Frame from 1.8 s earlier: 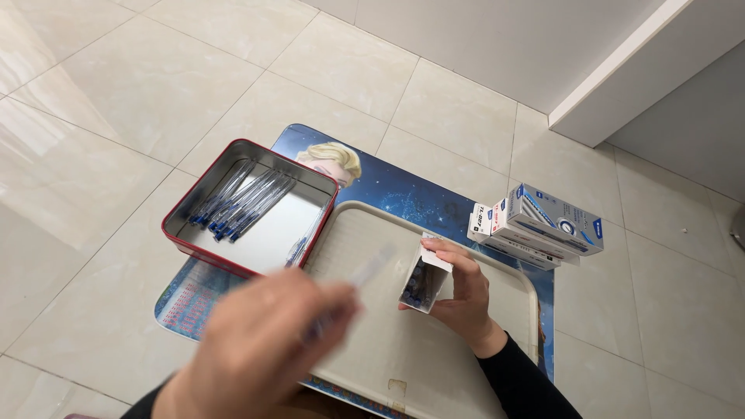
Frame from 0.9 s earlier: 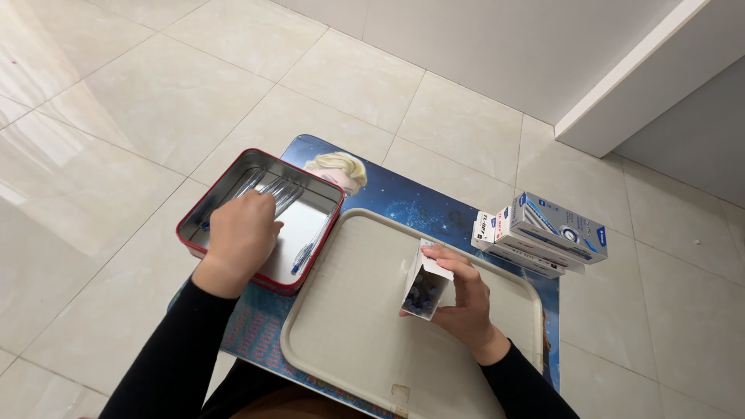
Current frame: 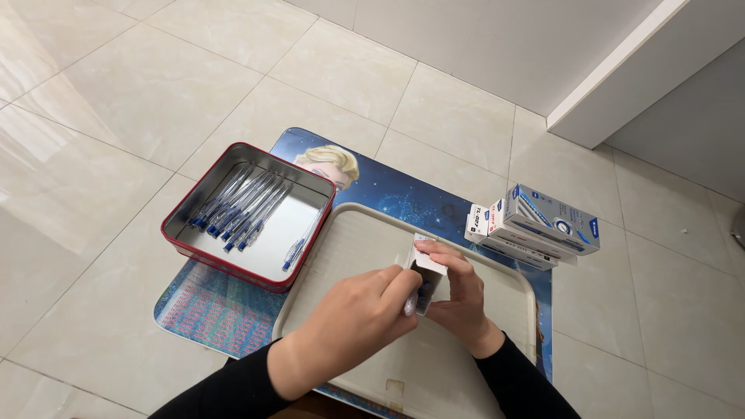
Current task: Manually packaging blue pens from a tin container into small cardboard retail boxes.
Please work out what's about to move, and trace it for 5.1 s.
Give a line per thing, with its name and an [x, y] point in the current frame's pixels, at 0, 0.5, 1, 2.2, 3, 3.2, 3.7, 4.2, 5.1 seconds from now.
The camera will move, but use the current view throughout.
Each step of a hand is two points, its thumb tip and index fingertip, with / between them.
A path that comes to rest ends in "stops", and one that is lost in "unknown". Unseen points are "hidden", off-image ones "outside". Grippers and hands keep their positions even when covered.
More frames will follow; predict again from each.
clear blue ballpoint pen: [296, 249] [296, 249] [296, 249] [296, 249] [296, 249] [296, 249] [299, 238] [301, 221] hidden
left hand: [404, 303]/[402, 295] [342, 274]/[331, 253] [413, 326]/[413, 297] [407, 298]/[398, 298] [385, 286]/[388, 256] [291, 249]/[262, 254] [287, 256]/[276, 250] [292, 230]/[283, 231] [332, 245]/[337, 229]
right hand: [404, 298]/[431, 260] [397, 310]/[437, 260] [398, 307]/[421, 267] [399, 297]/[412, 274] [392, 314]/[425, 267] stops

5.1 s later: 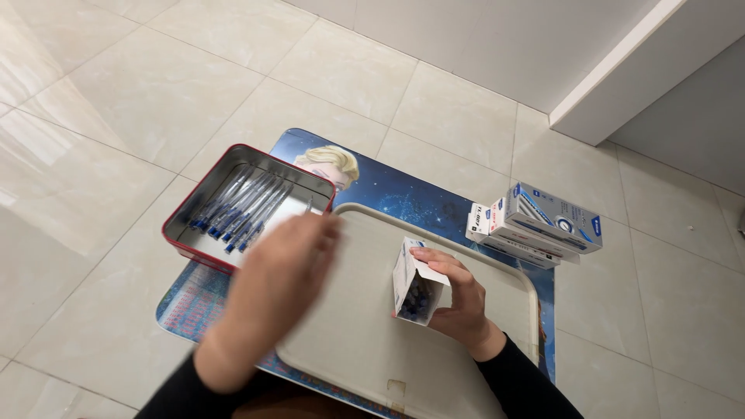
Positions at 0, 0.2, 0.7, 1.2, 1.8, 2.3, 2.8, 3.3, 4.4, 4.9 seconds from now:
open white cardboard pen box: [418, 283] [416, 283] [417, 281] [418, 270] [415, 282] [417, 275] [419, 269] [413, 284] [423, 267] [416, 283]
clear blue ballpoint pen: hidden [304, 231] [286, 252] hidden hidden hidden hidden hidden hidden hidden
clear blue ballpoint pen: hidden hidden hidden hidden [261, 194] [374, 352] hidden hidden hidden hidden
clear blue ballpoint pen: hidden hidden hidden hidden [269, 240] [269, 240] [269, 240] [285, 237] hidden hidden
left hand: [332, 245]/[337, 229] [286, 256]/[271, 252] [302, 241]/[300, 242] [434, 319]/[426, 292] [249, 232]/[254, 232] [400, 347]/[410, 327] [435, 312]/[424, 310] [259, 241]/[255, 243] [425, 309]/[436, 300] [233, 231]/[230, 227]
right hand: [394, 318]/[430, 267] [393, 317]/[428, 268] [395, 315]/[429, 266] [415, 325]/[427, 270] [391, 318]/[426, 268] [398, 317]/[427, 269] [404, 315]/[425, 270] [391, 320]/[423, 269] [401, 310]/[428, 269] [393, 319]/[427, 267]

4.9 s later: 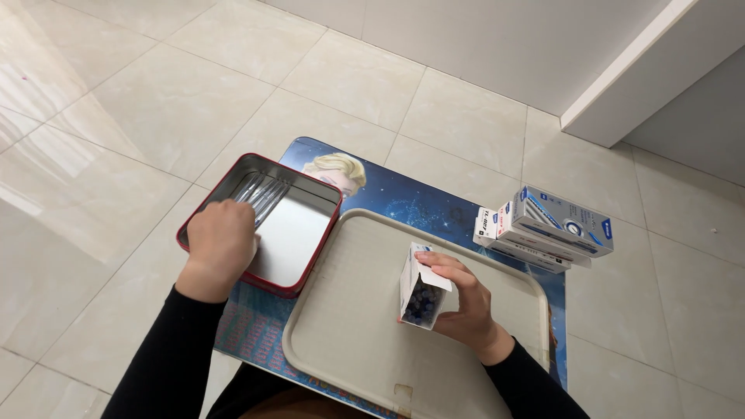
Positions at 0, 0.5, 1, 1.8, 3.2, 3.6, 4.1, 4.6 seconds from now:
open white cardboard pen box: [421, 287] [424, 288] [424, 287] [423, 274] [424, 285] [427, 279] [426, 273] [422, 285]
clear blue ballpoint pen: [265, 209] [281, 220] [291, 228] [434, 296] hidden hidden hidden hidden
clear blue ballpoint pen: hidden hidden hidden hidden [373, 331] [410, 314] hidden hidden
left hand: [243, 237]/[241, 233] [256, 253]/[249, 234] [275, 246]/[266, 238] [437, 318]/[414, 333] [404, 328]/[408, 311] [432, 297]/[414, 293] [447, 306]/[409, 305] [231, 238]/[242, 238]
right hand: [399, 324]/[432, 272] [398, 324]/[434, 272] [400, 321]/[434, 271] [421, 313]/[431, 276] [402, 322]/[433, 272] [407, 309]/[432, 272] [410, 311]/[432, 273] [397, 322]/[432, 271]

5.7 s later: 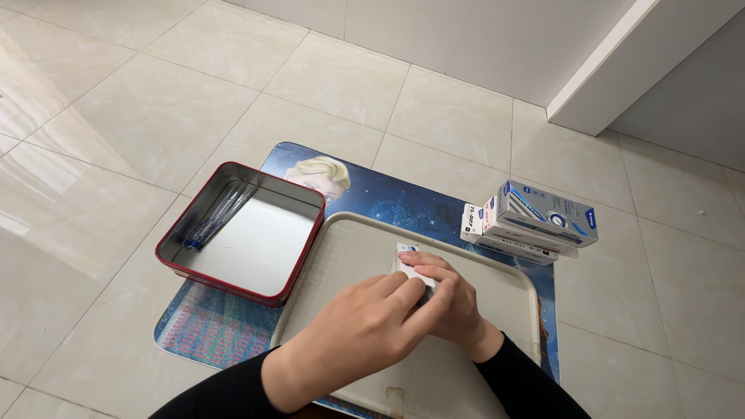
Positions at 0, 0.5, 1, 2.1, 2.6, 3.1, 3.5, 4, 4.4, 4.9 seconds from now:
open white cardboard pen box: [411, 267] [414, 278] [414, 268] [415, 289] [411, 284] [410, 285] [415, 274] [412, 283] [419, 271] [412, 279]
clear blue ballpoint pen: hidden hidden hidden hidden [243, 199] [251, 190] [417, 310] hidden hidden hidden
left hand: [414, 294]/[448, 279] [423, 317]/[445, 310] [405, 289]/[443, 275] [409, 284]/[414, 265] [218, 232]/[226, 222] [247, 212]/[237, 222] [418, 300]/[412, 295] [389, 276]/[401, 289] [414, 278]/[416, 273] [312, 232]/[304, 221]
right hand: [398, 286]/[416, 271] [417, 308]/[417, 269] [394, 309]/[417, 270] [390, 320]/[422, 265] [389, 321]/[419, 266] [386, 321]/[419, 266] [405, 304]/[418, 266] [391, 306]/[417, 265] [396, 306]/[424, 252] [398, 319]/[424, 253]

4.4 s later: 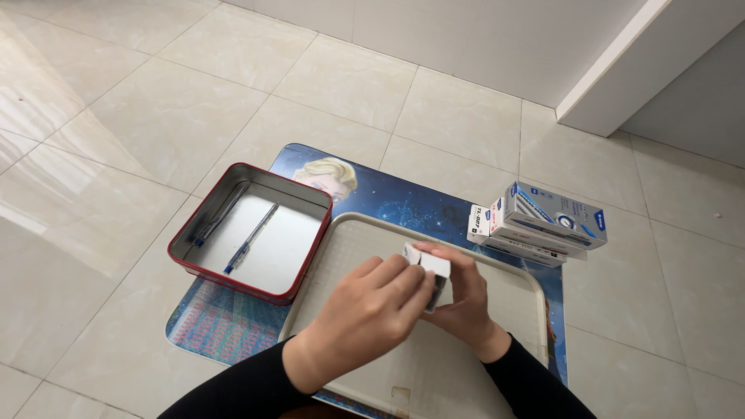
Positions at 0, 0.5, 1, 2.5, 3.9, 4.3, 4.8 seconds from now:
open white cardboard pen box: [427, 274] [420, 281] [414, 301] [405, 326] [400, 303] [406, 302] [407, 305]
clear blue ballpoint pen: [251, 239] [251, 239] [263, 226] [392, 316] hidden hidden hidden
left hand: [422, 280]/[425, 275] [322, 234]/[315, 223] [239, 238]/[243, 244] [399, 330]/[404, 321] [402, 363]/[422, 357] [416, 337]/[428, 343] [440, 332]/[412, 341]
right hand: [404, 307]/[432, 254] [406, 320]/[432, 255] [396, 342]/[428, 281] [399, 375]/[397, 294] [396, 376]/[388, 301] [399, 365]/[395, 296] [400, 349]/[409, 303]

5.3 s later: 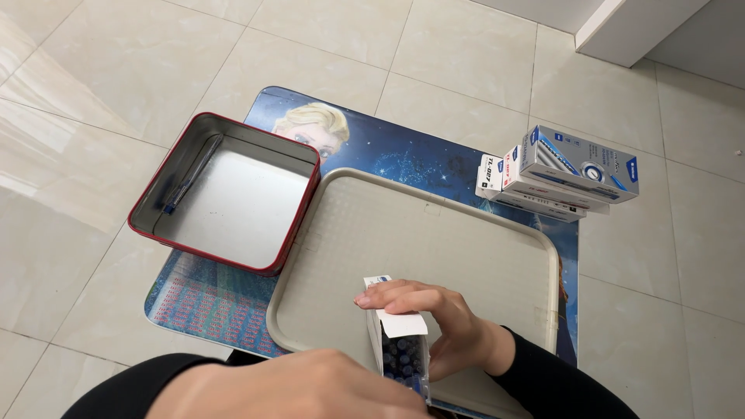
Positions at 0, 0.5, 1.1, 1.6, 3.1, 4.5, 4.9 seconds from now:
open white cardboard pen box: [397, 333] [417, 333] [411, 302] [399, 347] [415, 280] [408, 283] [407, 285]
clear blue ballpoint pen: [193, 175] [193, 175] [193, 175] [193, 175] [225, 160] [528, 234] [480, 257]
right hand: [394, 388]/[389, 312] [400, 393]/[389, 298] [402, 374]/[385, 299] [391, 376]/[386, 289] [394, 322]/[424, 248] [420, 316]/[400, 267] [391, 332]/[396, 240]

